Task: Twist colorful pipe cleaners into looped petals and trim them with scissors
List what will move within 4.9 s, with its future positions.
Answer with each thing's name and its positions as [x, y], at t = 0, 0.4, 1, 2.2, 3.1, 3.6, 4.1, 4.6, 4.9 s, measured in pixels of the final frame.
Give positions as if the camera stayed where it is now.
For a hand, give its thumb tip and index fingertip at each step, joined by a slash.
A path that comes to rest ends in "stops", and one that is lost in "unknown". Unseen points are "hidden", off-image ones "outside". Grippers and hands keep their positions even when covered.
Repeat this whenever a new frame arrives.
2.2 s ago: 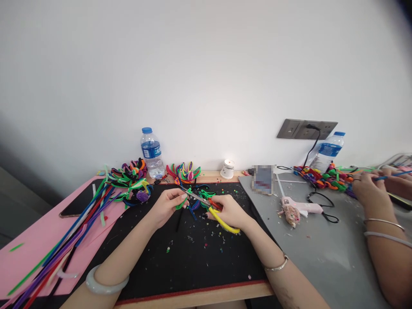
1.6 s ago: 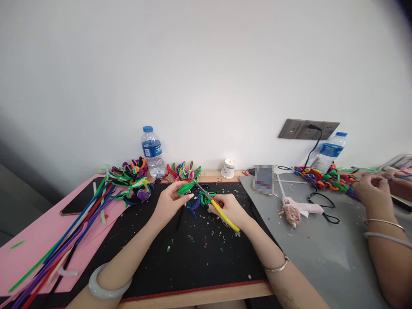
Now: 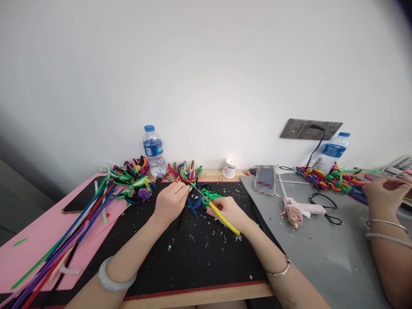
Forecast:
green pipe cleaner petal: [191, 187] hidden hidden [179, 192] [184, 199] [188, 204] [189, 188] hidden hidden
left hand: [188, 192]/[191, 189] [187, 190]/[190, 191] [189, 191]/[189, 192] [187, 189]/[188, 191] [191, 192]/[191, 194] [187, 209]/[190, 206] [190, 193]/[188, 193] stops
right hand: [207, 209]/[219, 216] [207, 210]/[218, 216] [208, 212]/[218, 212] [201, 216]/[213, 210] [207, 212]/[218, 211] [207, 224]/[217, 214] [208, 212]/[213, 197] [205, 213]/[215, 204] [206, 212]/[216, 205]

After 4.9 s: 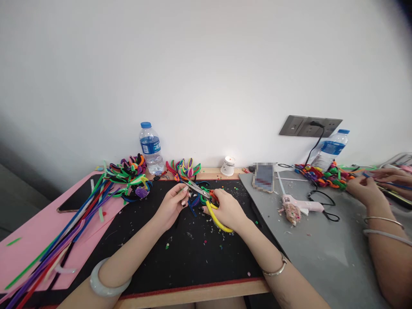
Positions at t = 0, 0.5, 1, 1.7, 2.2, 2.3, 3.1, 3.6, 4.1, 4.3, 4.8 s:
scissors with yellow and red handles: [209, 199] [209, 199] [212, 200] [226, 191] stops
green pipe cleaner petal: hidden hidden hidden [194, 193] [195, 206] [197, 203] [201, 202] [201, 202] [203, 202] [202, 201] [202, 205]
left hand: [189, 189]/[188, 192] [190, 190]/[190, 193] [191, 192]/[190, 194] [193, 192]/[194, 197] [204, 207]/[203, 213] [202, 203]/[204, 206] [200, 201]/[190, 215] [197, 198]/[189, 213] [199, 202]/[189, 215] [195, 198]/[189, 211] [195, 201]/[186, 211]
right hand: [204, 210]/[215, 203] [204, 210]/[215, 205] [215, 205]/[220, 206] [227, 195]/[233, 195] [206, 202]/[212, 213] [209, 199]/[215, 209] [206, 203]/[211, 212] [208, 198]/[215, 208] [210, 198]/[213, 207] [210, 197]/[213, 206] [212, 199]/[215, 209]

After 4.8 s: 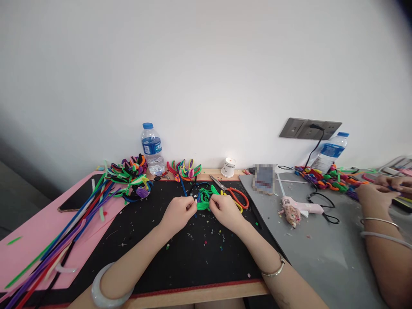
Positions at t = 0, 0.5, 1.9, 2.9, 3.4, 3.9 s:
bunch of red, blue and purple pipe cleaners: [76, 227] [76, 227] [64, 238] [99, 200] [144, 218] [162, 214]
pink pipe cleaner: hidden hidden hidden hidden [95, 223] [110, 222]
left hand: [196, 202]/[187, 212] [196, 200]/[189, 212] [108, 194]/[104, 193] [131, 172]/[134, 162] [189, 201]/[196, 199] [195, 205]/[191, 214]
right hand: [212, 201]/[215, 210] [218, 191]/[212, 197] [219, 190]/[215, 199] [219, 191]/[214, 200] [217, 189]/[214, 192] [233, 184]/[233, 187]

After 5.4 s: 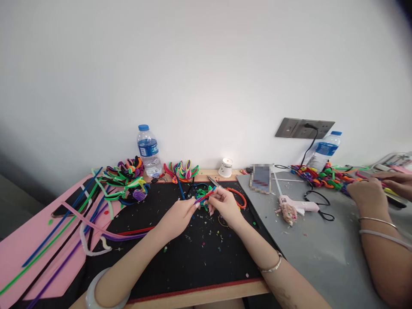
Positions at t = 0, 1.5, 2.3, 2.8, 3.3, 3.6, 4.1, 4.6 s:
right hand: [208, 199]/[208, 199] [208, 198]/[214, 200] [207, 200]/[211, 201] [207, 200]/[211, 200] [208, 197]/[208, 197] [212, 191]/[208, 199] [213, 193]/[211, 199] [211, 195]/[210, 199]

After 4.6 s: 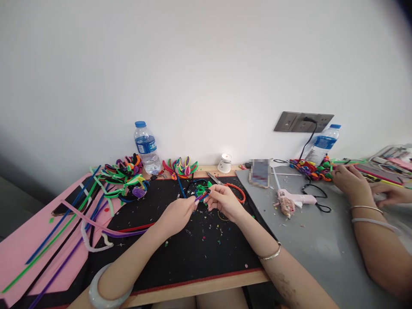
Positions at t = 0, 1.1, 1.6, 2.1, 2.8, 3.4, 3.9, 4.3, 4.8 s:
bunch of red, blue and purple pipe cleaners: [158, 223] [158, 222] [159, 221] [160, 222] [182, 218] [181, 222] [171, 216] [169, 218] [169, 218]
left hand: [196, 202]/[193, 212] [195, 202]/[194, 210] [198, 201]/[195, 212] [200, 203]/[197, 214] [201, 212]/[196, 222] [187, 193]/[186, 200] [194, 194]/[199, 200] [201, 199]/[203, 212] [203, 203]/[198, 217]
right hand: [209, 190]/[209, 194] [207, 193]/[206, 193] [209, 191]/[208, 195] [210, 190]/[210, 196] [234, 173]/[234, 182] [228, 176]/[229, 181] [212, 187]/[213, 191] [207, 195]/[207, 198] [205, 196]/[207, 199]

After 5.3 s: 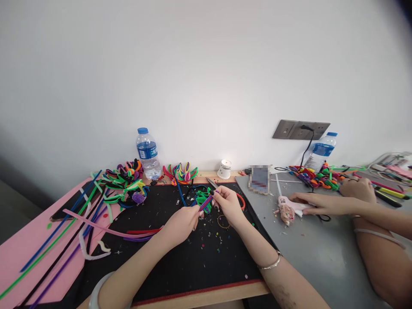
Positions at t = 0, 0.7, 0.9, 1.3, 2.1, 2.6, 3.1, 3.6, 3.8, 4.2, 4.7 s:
bunch of red, blue and purple pipe cleaners: [173, 224] [192, 206] [189, 202] [188, 197] [194, 227] [187, 230] [180, 217] [184, 214] [181, 213] stops
pink pipe cleaner: [113, 232] [128, 227] [123, 236] [118, 235] stops
left hand: [202, 212]/[199, 222] [192, 208]/[189, 217] [183, 207]/[180, 214] [173, 204]/[171, 208] [199, 232]/[202, 240] [206, 217]/[204, 225] [188, 191]/[182, 206] [180, 189]/[171, 199] [178, 188]/[172, 195] [174, 188]/[167, 185] [173, 185]/[171, 178]
right hand: [213, 192]/[215, 198] [240, 178]/[239, 185] [244, 177]/[243, 184] [243, 176]/[243, 184] [234, 179]/[236, 186] [223, 184]/[223, 189] [217, 192]/[218, 196] [201, 213]/[198, 211] [198, 218]/[194, 216] [194, 221]/[190, 222] [194, 222]/[191, 223]

